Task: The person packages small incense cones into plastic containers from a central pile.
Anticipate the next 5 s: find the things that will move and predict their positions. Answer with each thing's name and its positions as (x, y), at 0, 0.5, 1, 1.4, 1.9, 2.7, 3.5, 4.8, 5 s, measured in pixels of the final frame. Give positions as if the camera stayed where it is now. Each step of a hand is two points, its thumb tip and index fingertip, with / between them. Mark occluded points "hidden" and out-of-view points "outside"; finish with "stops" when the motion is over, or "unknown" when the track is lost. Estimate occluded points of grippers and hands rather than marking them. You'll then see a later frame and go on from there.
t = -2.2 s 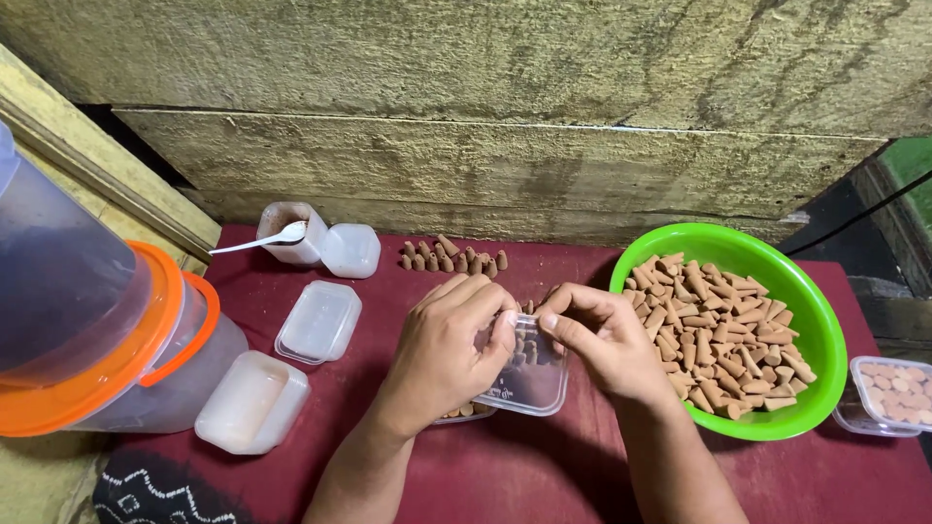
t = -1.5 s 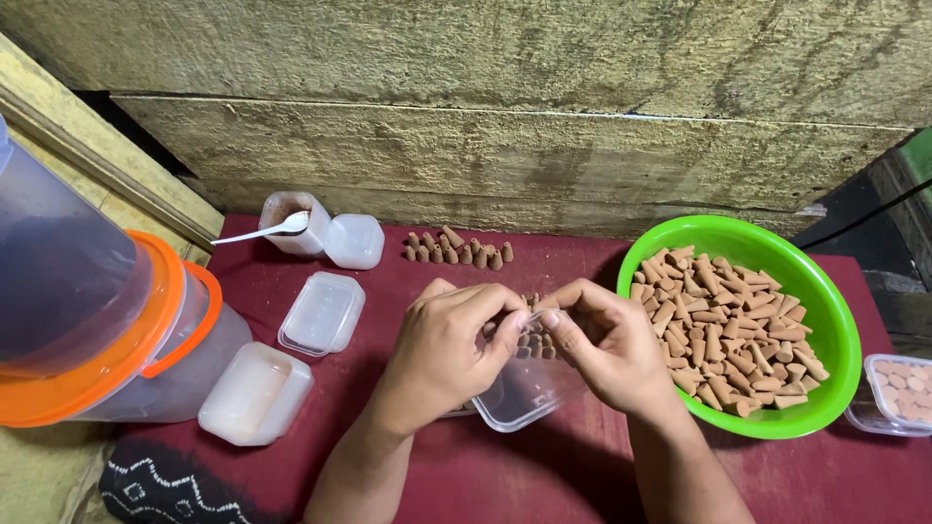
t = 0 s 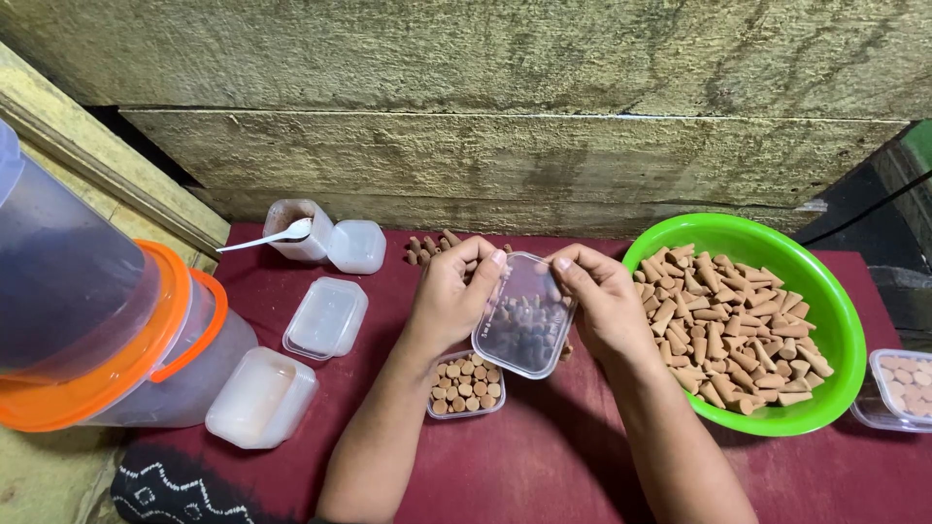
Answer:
clear rectangular plastic lid: (524, 314) (526, 324) (533, 311) (536, 287) (514, 287) (525, 298) (550, 315) (547, 327) (543, 333)
left hand: (500, 252)/(505, 273) (501, 260)/(502, 280) (497, 252)/(503, 275) (544, 305)/(531, 276) (490, 244)/(502, 238) (528, 267)/(521, 265) (519, 282)/(523, 296) (518, 285)/(514, 300) (515, 284)/(513, 311)
right hand: (562, 257)/(546, 266) (538, 275)/(526, 275) (552, 269)/(540, 265) (551, 262)/(529, 249) (537, 298)/(533, 266) (523, 273)/(525, 262) (570, 266)/(571, 228) (547, 292)/(543, 269) (552, 288)/(540, 269)

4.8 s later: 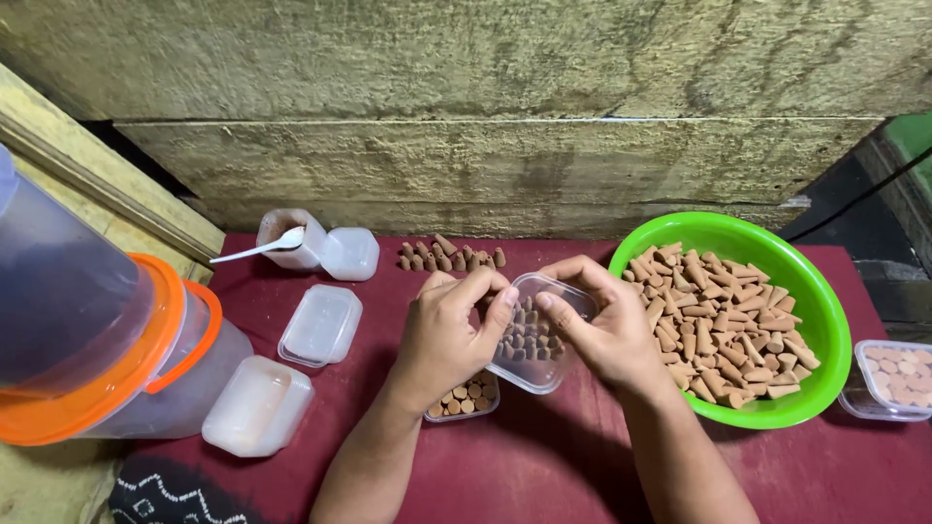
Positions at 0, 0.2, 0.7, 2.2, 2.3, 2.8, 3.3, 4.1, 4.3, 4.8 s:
clear rectangular plastic lid: (539, 333) (535, 338) (517, 348) (537, 262) (483, 263) (479, 250) (502, 293) (520, 291) (515, 310) (507, 296)
left hand: (510, 293)/(505, 307) (506, 292)/(505, 318) (508, 292)/(513, 288) (447, 258)/(468, 217) (434, 280)/(464, 200) (426, 269)/(479, 210) (451, 267)/(483, 285) (509, 289)/(493, 262) (507, 291)/(503, 286) (493, 277)/(485, 274)
right hand: (539, 298)/(534, 276) (544, 294)/(531, 276) (534, 298)/(526, 310) (553, 280)/(543, 261) (522, 310)/(491, 284) (478, 397)/(457, 308) (515, 319)/(507, 306) (557, 281)/(569, 256) (543, 287)/(546, 259) (555, 279)/(552, 270)

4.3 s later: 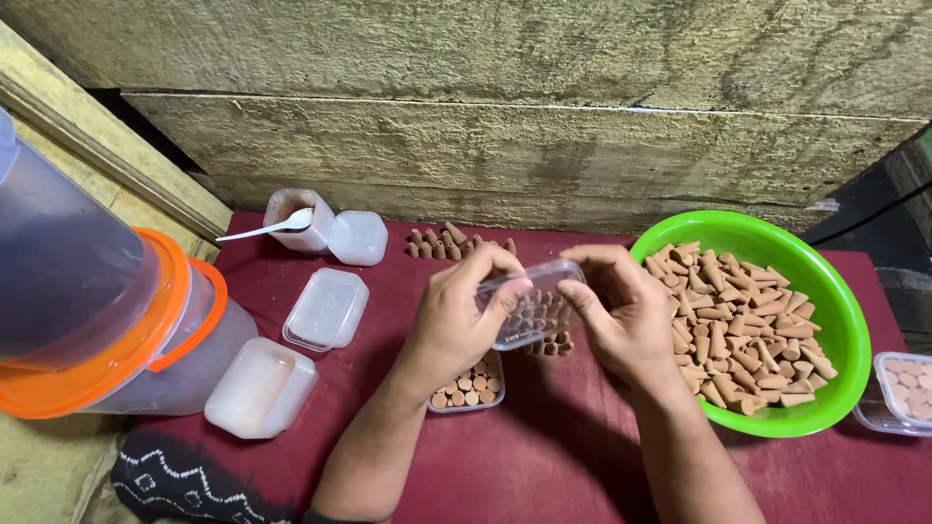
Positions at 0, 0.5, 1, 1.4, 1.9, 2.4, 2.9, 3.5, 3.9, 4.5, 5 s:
clear rectangular plastic lid: (530, 303) (522, 288) (545, 281) (527, 292) (546, 297) (527, 267) (459, 370) (457, 377) stops
left hand: (523, 283)/(519, 277) (509, 268)/(500, 264) (518, 272)/(524, 265) (518, 271)/(526, 274) (523, 272)/(523, 282) (485, 251)/(481, 220) (431, 363)/(432, 336) (426, 367)/(438, 343) (450, 387)/(447, 339) (458, 398)/(457, 339) (469, 415)/(457, 340)
right hand: (559, 280)/(564, 251) (572, 273)/(569, 262) (576, 287)/(580, 271) (560, 295)/(566, 295) (577, 275)/(591, 255) (568, 263)/(575, 220) (492, 359)/(478, 331) (494, 365)/(479, 341) (486, 379)/(483, 334) (479, 384)/(480, 333) (469, 408)/(466, 346)

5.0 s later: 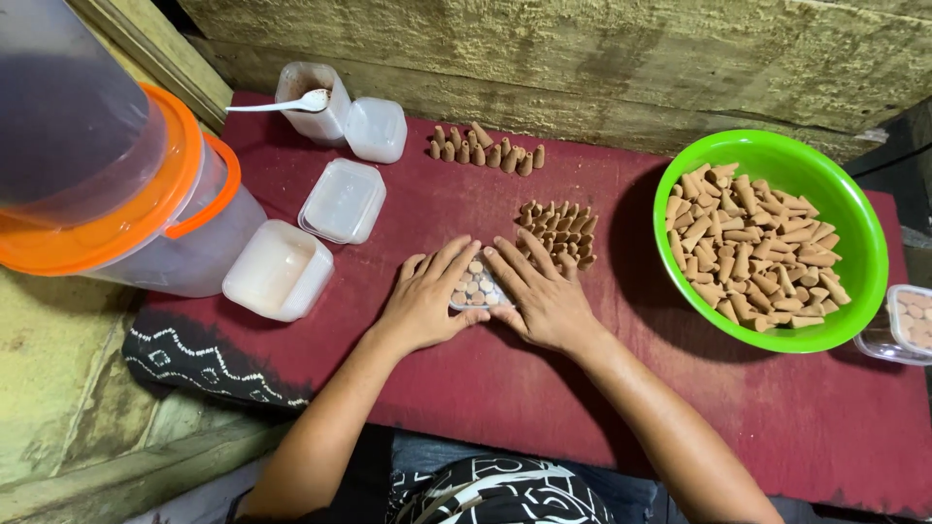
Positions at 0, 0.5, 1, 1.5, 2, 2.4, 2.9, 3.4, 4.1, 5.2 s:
clear rectangular plastic lid: (479, 281) (524, 294) (564, 314) (584, 334) (592, 338) (598, 330) (616, 363) (608, 368) (580, 308) (543, 248)
clear plastic container filled with incense cones: (479, 284) (524, 295) (567, 313) (588, 322) (598, 332) (604, 329) (623, 352) (615, 352) (594, 299) (548, 225)
left hand: (486, 317)/(478, 244) (508, 324)/(511, 250) (557, 357)/(532, 248) (586, 317)/(583, 288) (570, 308)/(590, 295) (549, 295)/(580, 291) (586, 341)/(607, 314) (569, 359)/(590, 323) (550, 333)/(567, 294) (536, 240)/(526, 199)
right hand: (488, 309)/(488, 249) (526, 330)/(549, 244) (563, 341)/(588, 265) (594, 315)/(600, 289) (643, 307)/(589, 297) (603, 361)/(643, 277) (652, 356)/(623, 317) (643, 362)/(619, 327) (632, 330)/(602, 258) (565, 263)/(580, 233)

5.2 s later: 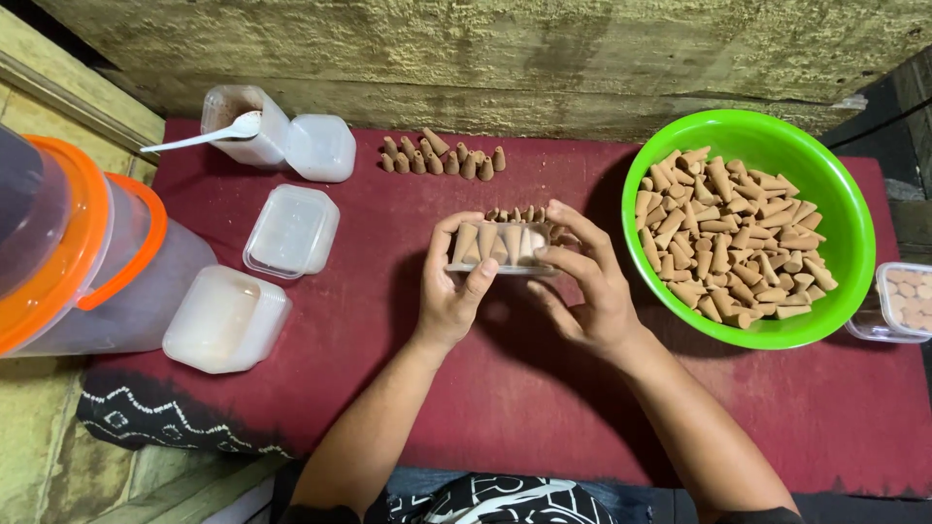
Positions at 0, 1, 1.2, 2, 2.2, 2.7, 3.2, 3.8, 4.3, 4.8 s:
clear rectangular plastic lid: (501, 269) (506, 286) (505, 282) (511, 298) (514, 302) (514, 300) (508, 287) (514, 288) (515, 299) (518, 305)
clear plastic container filled with incense cones: (501, 246) (506, 265) (505, 261) (510, 281) (514, 284) (514, 280) (508, 275) (513, 281) (515, 289) (517, 291)
left hand: (492, 262)/(478, 215) (530, 293)/(492, 233) (523, 284)/(487, 231) (517, 287)/(514, 273) (520, 289)/(515, 277) (516, 286)/(515, 273) (504, 264)/(502, 253) (500, 258)/(503, 255) (514, 274)/(517, 264) (511, 281)/(518, 260)
right hand: (527, 282)/(538, 250) (527, 293)/(544, 287) (527, 286)/(535, 283) (529, 285)/(531, 276) (528, 290)/(534, 283) (528, 287)/(540, 278) (531, 266)/(536, 249) (534, 259)/(534, 231) (523, 276)/(529, 254) (526, 282)/(538, 267)

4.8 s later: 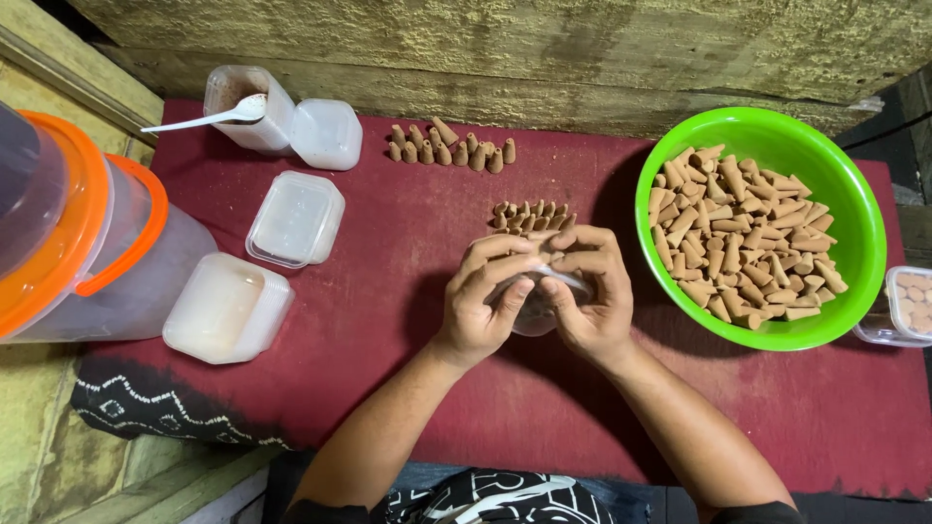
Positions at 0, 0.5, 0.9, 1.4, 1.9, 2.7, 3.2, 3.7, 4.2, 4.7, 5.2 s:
clear rectangular plastic lid: (534, 301) (529, 294) (521, 293) (522, 301) (532, 298) (529, 295) (525, 291) (528, 283) (555, 270) (670, 348) (782, 341)
clear plastic container filled with incense cones: (534, 287) (529, 281) (522, 281) (523, 292) (532, 289) (529, 287) (525, 283) (528, 281) (555, 271) (669, 350) (780, 345)
left hand: (529, 277)/(537, 256) (500, 263)/(508, 255) (492, 261)/(504, 253) (524, 267)/(526, 261) (515, 264)/(526, 251) (522, 266)/(513, 266) (503, 264)/(497, 267) (502, 257)/(501, 258) (510, 267)/(527, 223) (636, 354)/(639, 285) (770, 385)/(709, 262)
right hand: (542, 278)/(555, 263) (539, 273)/(549, 258) (541, 272)/(548, 249) (534, 275)/(540, 255) (528, 284)/(536, 253) (539, 270)/(538, 254) (552, 261)/(554, 252) (570, 245)/(554, 226) (621, 236)/(602, 219) (655, 412)/(738, 284) (756, 400)/(861, 320)

